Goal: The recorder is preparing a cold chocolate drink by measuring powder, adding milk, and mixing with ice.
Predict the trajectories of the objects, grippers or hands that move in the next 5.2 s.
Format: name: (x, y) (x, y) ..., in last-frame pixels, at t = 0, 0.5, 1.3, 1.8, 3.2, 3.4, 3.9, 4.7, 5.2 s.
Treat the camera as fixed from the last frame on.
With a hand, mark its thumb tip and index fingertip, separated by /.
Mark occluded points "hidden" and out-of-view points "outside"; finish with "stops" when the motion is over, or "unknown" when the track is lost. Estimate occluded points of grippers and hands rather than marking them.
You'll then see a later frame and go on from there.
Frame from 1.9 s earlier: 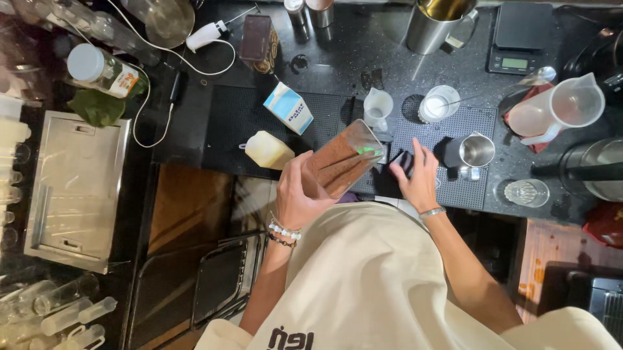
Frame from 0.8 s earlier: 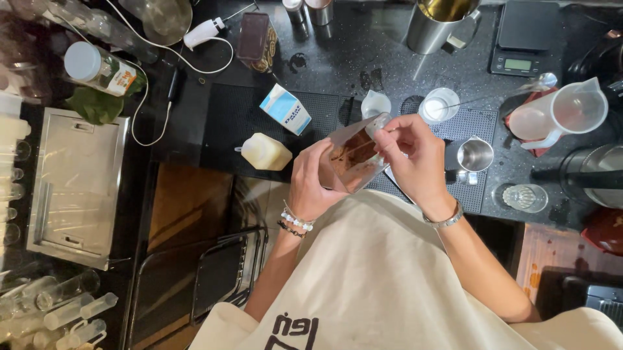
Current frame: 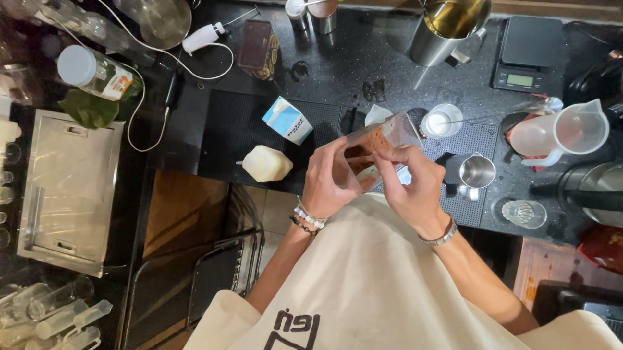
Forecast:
clear cocoa powder container: (375, 151) (367, 146) (353, 156) (352, 156) (350, 155) (350, 155) (352, 155) (361, 156) (360, 155)
powder scooping spoon: (366, 157) (392, 145) (439, 116) (412, 126) (410, 126) (410, 127) (413, 126) (374, 150) (378, 149)
left hand: (355, 172)/(342, 138) (364, 175)/(336, 135) (356, 182)/(323, 150) (355, 183)/(322, 150) (353, 182)/(319, 149) (353, 182)/(320, 148) (353, 182)/(319, 148) (359, 187)/(335, 145) (359, 182)/(332, 144)
right hand: (380, 155)/(386, 153) (437, 133)/(448, 134) (486, 105)/(494, 110) (430, 134)/(426, 129) (432, 142)/(423, 140) (433, 143)/(424, 140) (442, 142)/(435, 141) (387, 144)/(390, 143) (410, 133)/(416, 134)

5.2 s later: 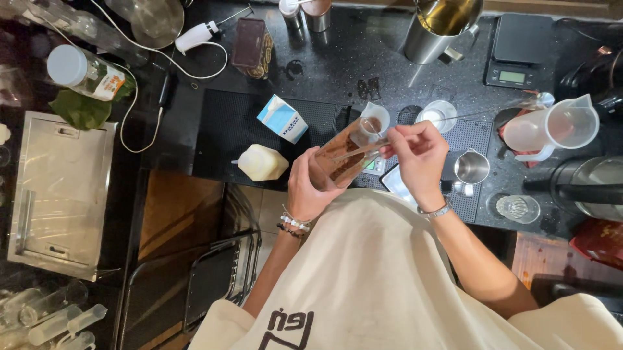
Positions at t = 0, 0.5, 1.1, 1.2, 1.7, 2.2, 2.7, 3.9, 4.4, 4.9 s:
clear cocoa powder container: (345, 156) (343, 153) (337, 156) (336, 156) (334, 155) (332, 153) (335, 159) (337, 156) (325, 138) (338, 88)
dark rectangular container lid: (397, 184) (397, 184) (397, 184) (397, 184) (397, 184) (397, 184) (397, 184) (364, 145) (378, 135) (406, 67)
powder scooping spoon: (362, 150) (393, 134) (403, 114) (390, 119) (395, 119) (357, 158) (354, 162) hidden hidden hidden
left hand: (345, 183)/(317, 146) (345, 181)/(314, 147) (338, 182)/(310, 150) (338, 181)/(309, 150) (336, 182)/(306, 150) (334, 179)/(306, 148) (333, 182)/(310, 153) (337, 180)/(319, 140) (340, 169)/(330, 94) (363, 130)/(342, 46)
right hand: (392, 132)/(398, 133) (429, 119)/(438, 121) (429, 111)/(431, 111) (413, 127)/(410, 124) (426, 127)/(430, 134) (400, 148)/(406, 150) (383, 155)/(387, 156) (361, 169)/(359, 128) (372, 166)/(358, 115) (395, 135)/(385, 66)

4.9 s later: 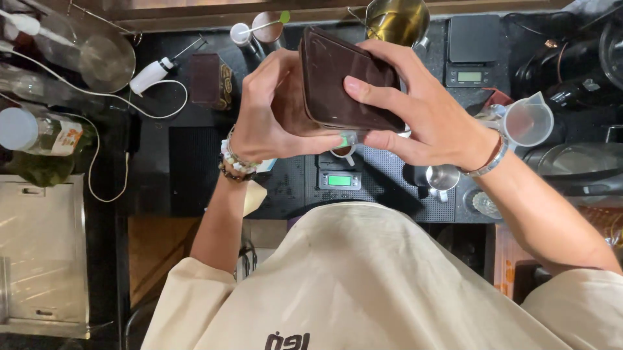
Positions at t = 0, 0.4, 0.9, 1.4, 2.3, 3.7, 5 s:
clear cocoa powder container: (307, 102) (298, 92) (352, 78) (333, 92) (392, 53) stops
dark rectangular container lid: (350, 82) (348, 66) (369, 41) (333, 76) (400, 27) stops
black handheld milk frother: (131, 133) (131, 133) (131, 133) (131, 133) (143, 143) (574, 166) (561, 47)
left hand: (337, 140)/(313, 68) (332, 130)/(309, 54) (353, 95)/(314, 50) (326, 106)/(296, 83) (168, 164)/(149, 161) (433, 180)/(417, 149) (391, 90)/(372, 73)
right hand: (365, 142)/(348, 83) (365, 131)/(345, 80) (403, 112)/(415, 80) (438, 189)/(438, 188) (312, 187)/(308, 182) (432, 146)/(392, 160) (536, 109)/(547, 98)

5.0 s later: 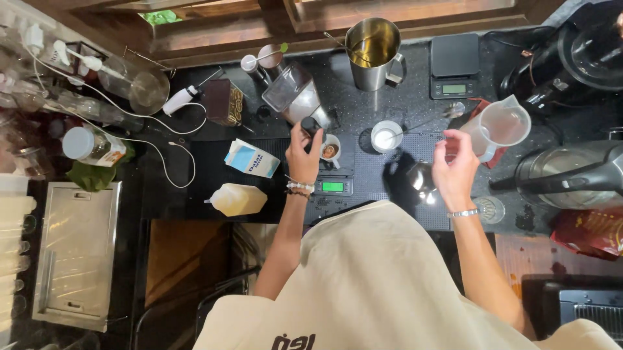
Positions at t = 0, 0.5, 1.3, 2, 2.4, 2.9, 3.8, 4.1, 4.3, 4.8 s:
black handheld milk frother: (309, 127) (317, 146) (324, 147) (323, 147) (326, 146) (324, 146) (323, 144) (322, 143) (320, 145) (326, 144)
long metal bar spoon: (421, 124) (417, 124) (396, 134) (399, 128) (400, 127) (398, 128) (400, 130) (397, 129) (396, 131) (401, 135)
left hand: (320, 131)/(303, 118) (328, 148)/(316, 135) (334, 150)/(322, 137) (335, 150)/(322, 138) (336, 150)/(324, 137) (335, 151)/(322, 138) (332, 150)/(322, 137) (331, 148)/(321, 136) (329, 151)/(318, 138) (337, 149)/(325, 136)
right hand: (440, 141)/(448, 131) (424, 112)/(423, 116) (389, 136)/(395, 137) (392, 130)/(398, 130) (393, 130)/(397, 129) (391, 131)/(396, 130) (391, 135)/(396, 134) (389, 133)/(394, 132) (387, 134)/(394, 134) (396, 137)/(400, 135)

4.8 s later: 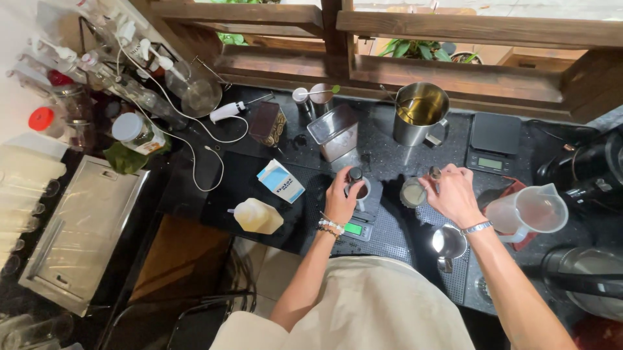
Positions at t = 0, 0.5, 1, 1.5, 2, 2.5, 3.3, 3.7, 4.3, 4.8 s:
long metal bar spoon: (428, 180) (435, 176) (436, 178) (430, 177) (430, 174) (430, 168) stops

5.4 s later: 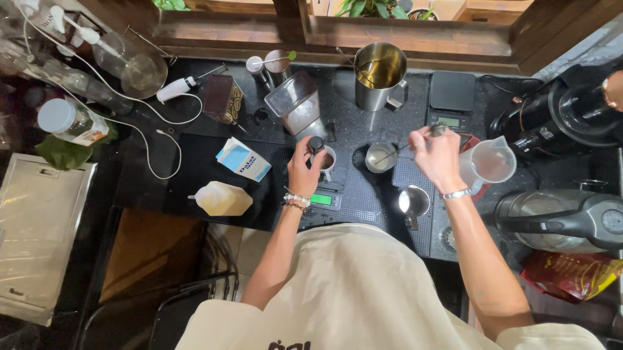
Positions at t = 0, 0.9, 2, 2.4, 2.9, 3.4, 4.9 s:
long metal bar spoon: (409, 145) (436, 153) (415, 172) (426, 175) (421, 172) (422, 172) hidden
left hand: (323, 152)/(313, 137) (321, 152)/(309, 137) (322, 150)/(311, 136) (324, 147)/(313, 133) (328, 148)/(318, 134) (326, 145)/(317, 131) (323, 177)/(317, 145)
right hand: (411, 136)/(411, 141) (462, 143)/(450, 151) (447, 194)/(440, 191) (449, 201)/(447, 196) (442, 189)/(444, 182) (440, 192)/(441, 186) (320, 159)/(319, 138)

